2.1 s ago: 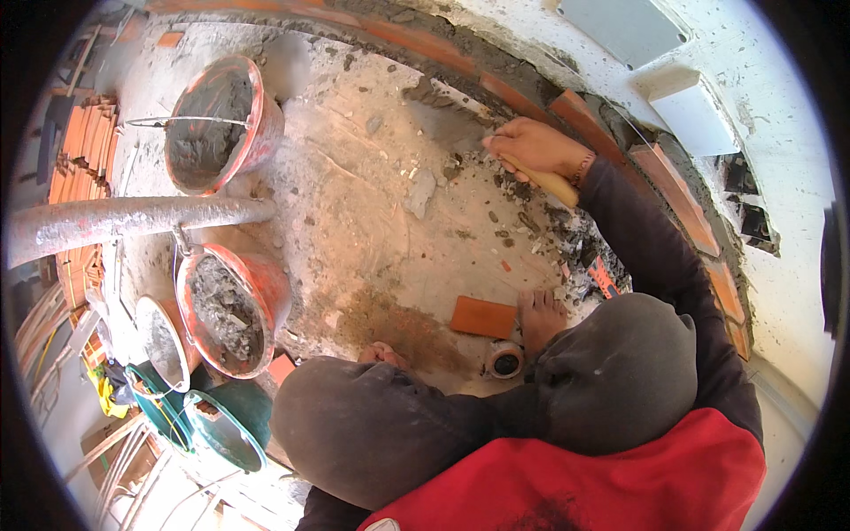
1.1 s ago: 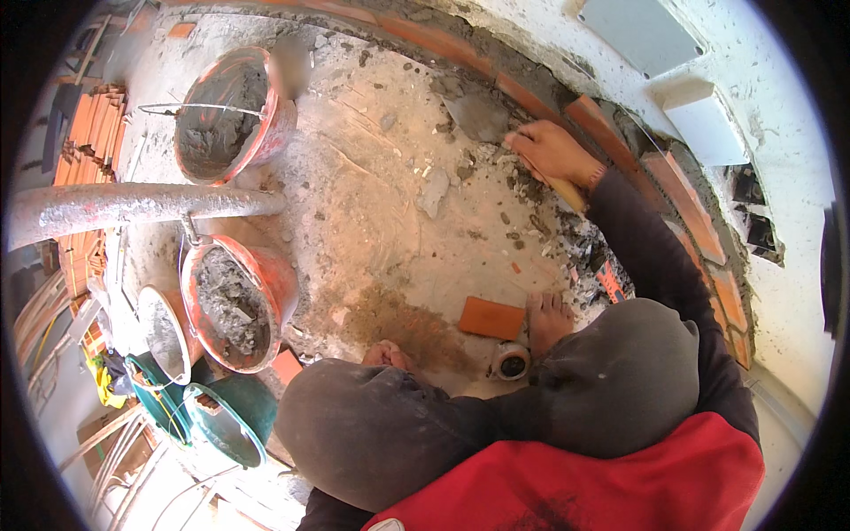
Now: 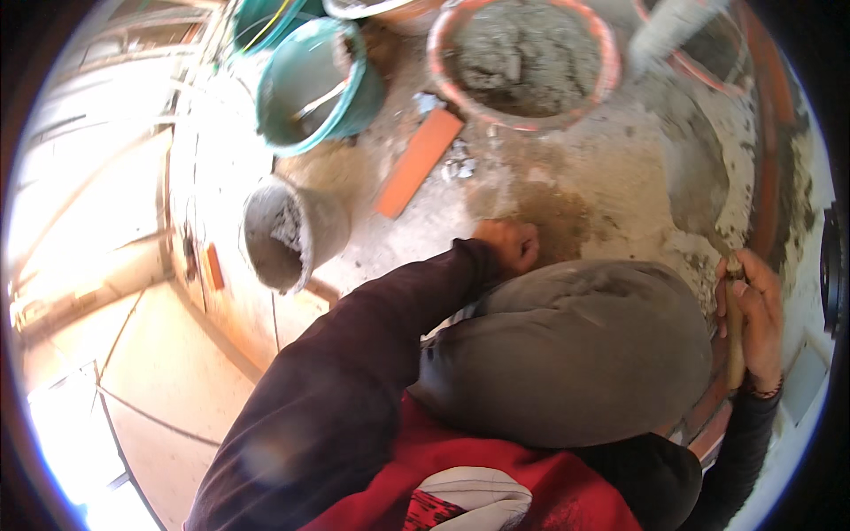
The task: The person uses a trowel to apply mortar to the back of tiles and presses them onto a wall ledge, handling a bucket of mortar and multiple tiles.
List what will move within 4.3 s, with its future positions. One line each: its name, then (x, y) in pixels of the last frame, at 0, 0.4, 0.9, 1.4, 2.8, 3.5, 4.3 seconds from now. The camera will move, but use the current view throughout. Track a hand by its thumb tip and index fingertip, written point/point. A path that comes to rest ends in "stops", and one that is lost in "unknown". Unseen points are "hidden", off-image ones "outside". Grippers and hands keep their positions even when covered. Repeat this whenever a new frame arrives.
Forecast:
steel trowel with wooden handle: (711, 228) (296, 204) (403, 200) (726, 325) (715, 321) (729, 271) (741, 214)
left hand: (532, 248)/(526, 246) (527, 251)/(520, 252) (520, 247)/(512, 247) (514, 251)/(509, 249) (508, 244)/(499, 242) stops
right hand: (735, 283)/(722, 268) (356, 209)/(345, 201) (462, 226)/(449, 207) (704, 342)/(712, 343) (695, 327)/(699, 331) (711, 279)/(710, 283) (716, 229)/(717, 229)

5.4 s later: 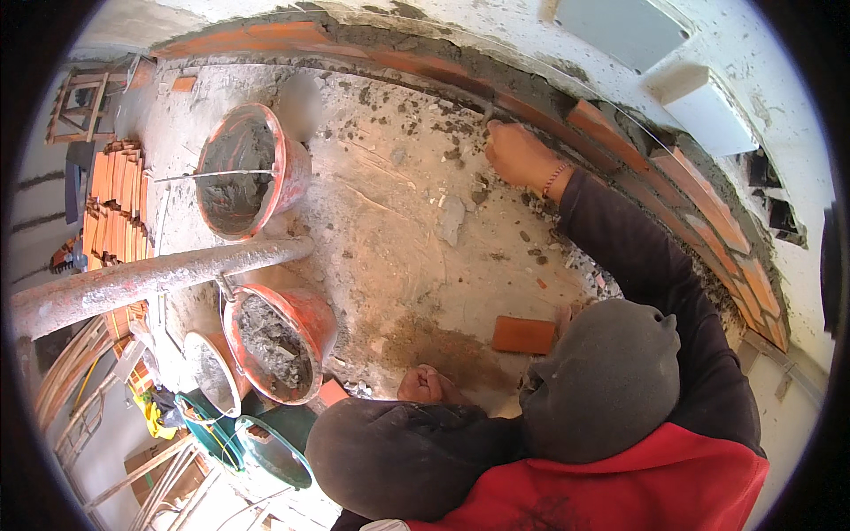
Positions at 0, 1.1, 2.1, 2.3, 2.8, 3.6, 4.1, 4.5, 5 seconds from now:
steel trowel with wooden handle: (483, 112) (563, 147) (617, 183) (638, 197) (670, 226) (603, 191) (598, 178) (545, 155) (577, 151)
right hand: (489, 153)/(496, 147) (568, 189)/(573, 186) (616, 226)/(626, 226) (641, 235)/(649, 230) (672, 262)/(678, 252) (599, 220)/(609, 216) (597, 215)/(606, 210) (545, 191)/(557, 188) (578, 187)/(590, 188)

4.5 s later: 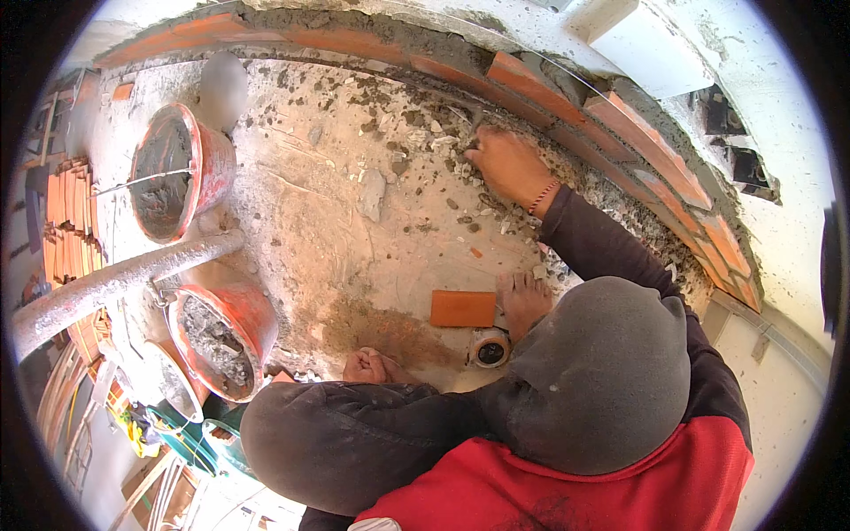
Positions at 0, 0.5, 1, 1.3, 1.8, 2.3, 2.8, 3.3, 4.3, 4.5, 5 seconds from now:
steel trowel with wooden handle: (470, 117) (506, 109) (547, 130) (501, 108) (462, 90) (426, 77) (462, 94) (379, 72) (390, 98) (433, 158) (339, 186)
left hand: (370, 351)/(367, 359) (372, 353)/(368, 362) (374, 353)/(370, 363) (373, 351)/(371, 360) (375, 350)/(372, 360) (376, 351)/(372, 361) (376, 351)/(373, 362) (376, 351)/(374, 362) (377, 350)/(377, 358) (376, 349)/(377, 357) (337, 361)/(351, 362)
right hand: (472, 154)/(487, 150) (508, 147)/(524, 148) (547, 167)/(562, 166) (509, 143)/(527, 150) (466, 122)/(487, 128) (432, 105)/(455, 114) (471, 126)/(490, 124) (388, 104)/(398, 100) (406, 144)/(418, 130) (444, 193)/(447, 179) (371, 231)/(376, 227)

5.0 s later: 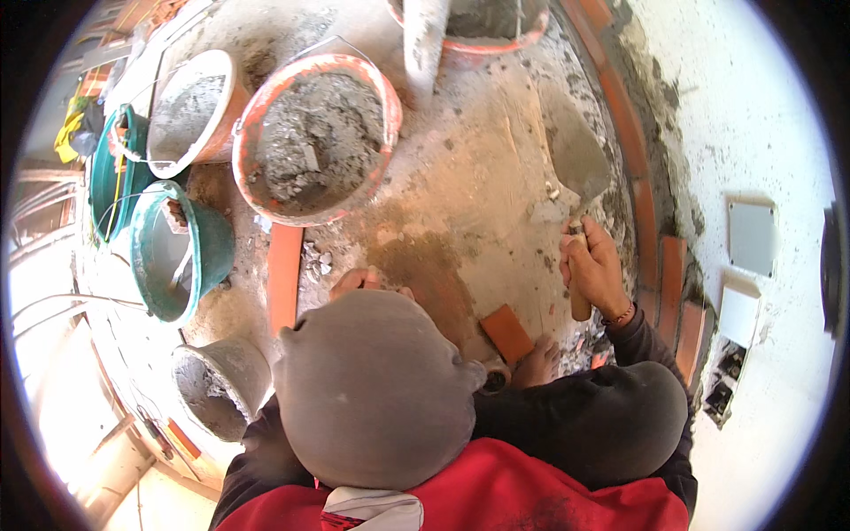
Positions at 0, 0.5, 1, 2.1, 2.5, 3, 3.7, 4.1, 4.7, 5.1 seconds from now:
steel trowel with wooden handle: (579, 194) (464, 64) (527, 150) (333, 95) (355, 118) (344, 134) (329, 114) (357, 69) (377, 153) (628, 198)
left hand: (366, 276)/(370, 287) (283, 276)/(301, 273) (281, 251)/(266, 248) (412, 313)/(413, 304) (433, 305)/(432, 302) (431, 301)/(429, 300) (431, 302)/(431, 299) (431, 302)/(429, 299) (431, 305)/(430, 304) (425, 304)/(421, 304)
right hand: (563, 237)/(562, 237) (434, 118)/(450, 120) (544, 224)/(554, 212) (376, 97)/(387, 83) (366, 118)/(411, 95) (359, 129)/(395, 119) (360, 130)/(395, 113) (372, 64)/(411, 38) (392, 146)/(440, 162) (662, 248)/(660, 274)

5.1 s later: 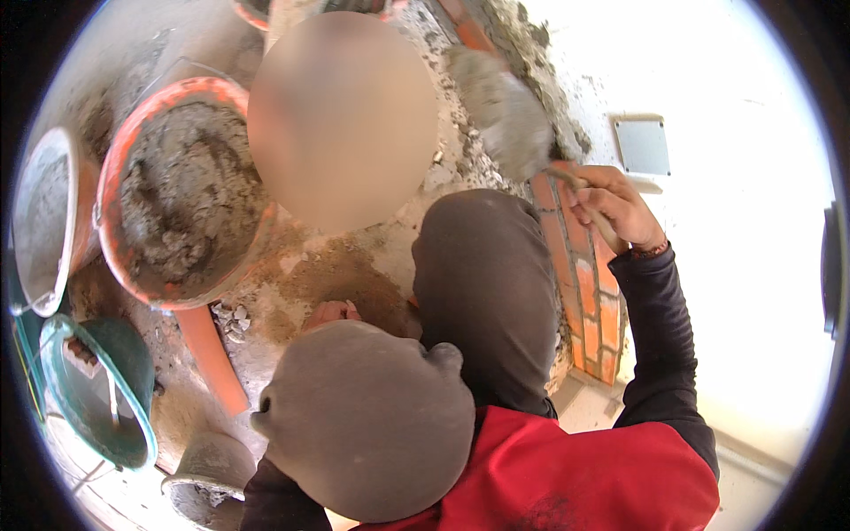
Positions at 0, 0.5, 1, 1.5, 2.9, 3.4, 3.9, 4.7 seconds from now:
steel trowel with wooden handle: (531, 149) (575, 169) (523, 183) (522, 187) (536, 192) (535, 170) (538, 186) (550, 185)
left hand: (352, 308)/(347, 309) (345, 308)/(341, 315) (341, 310)/(337, 319) (333, 314)/(326, 327) (346, 310)/(336, 329) (337, 309)/(330, 327) (340, 312)/(332, 322) (343, 306)/(335, 321)
right hand: (576, 187)/(578, 208) (561, 207)/(569, 201) (512, 213)/(511, 228) (505, 212)/(514, 220) (538, 211)/(530, 228) (534, 180)/(529, 195) (540, 193)/(534, 209) (555, 190)/(552, 205)

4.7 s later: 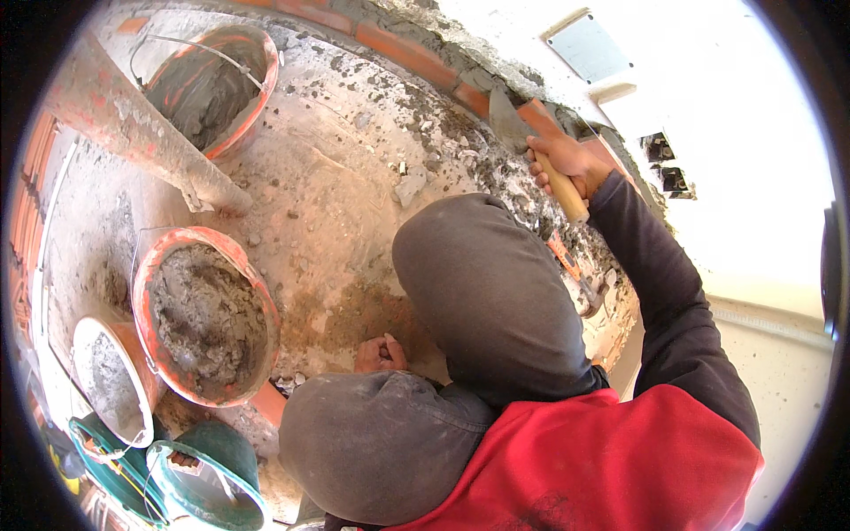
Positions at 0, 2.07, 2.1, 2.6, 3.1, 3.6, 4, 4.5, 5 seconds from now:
steel trowel with wooden handle: (519, 138) (507, 136) (505, 134) (498, 126) (510, 152) (487, 145) (523, 155) (518, 141) (269, 201)
left hand: (386, 335)/(387, 349) (387, 337)/(387, 349) (388, 338)/(387, 349) (389, 341)/(386, 347) (390, 343)/(386, 349) (385, 342)/(383, 354) (382, 339)/(383, 356) (395, 333)/(393, 346) (402, 333)/(399, 330)
right hand: (528, 141)/(532, 157) (514, 140)/(515, 159) (511, 138)/(512, 156) (495, 134)/(499, 154) (515, 168)/(518, 189) (496, 177)/(505, 184) (523, 189)/(533, 191) (523, 174)/(535, 171) (346, 205)/(344, 172)

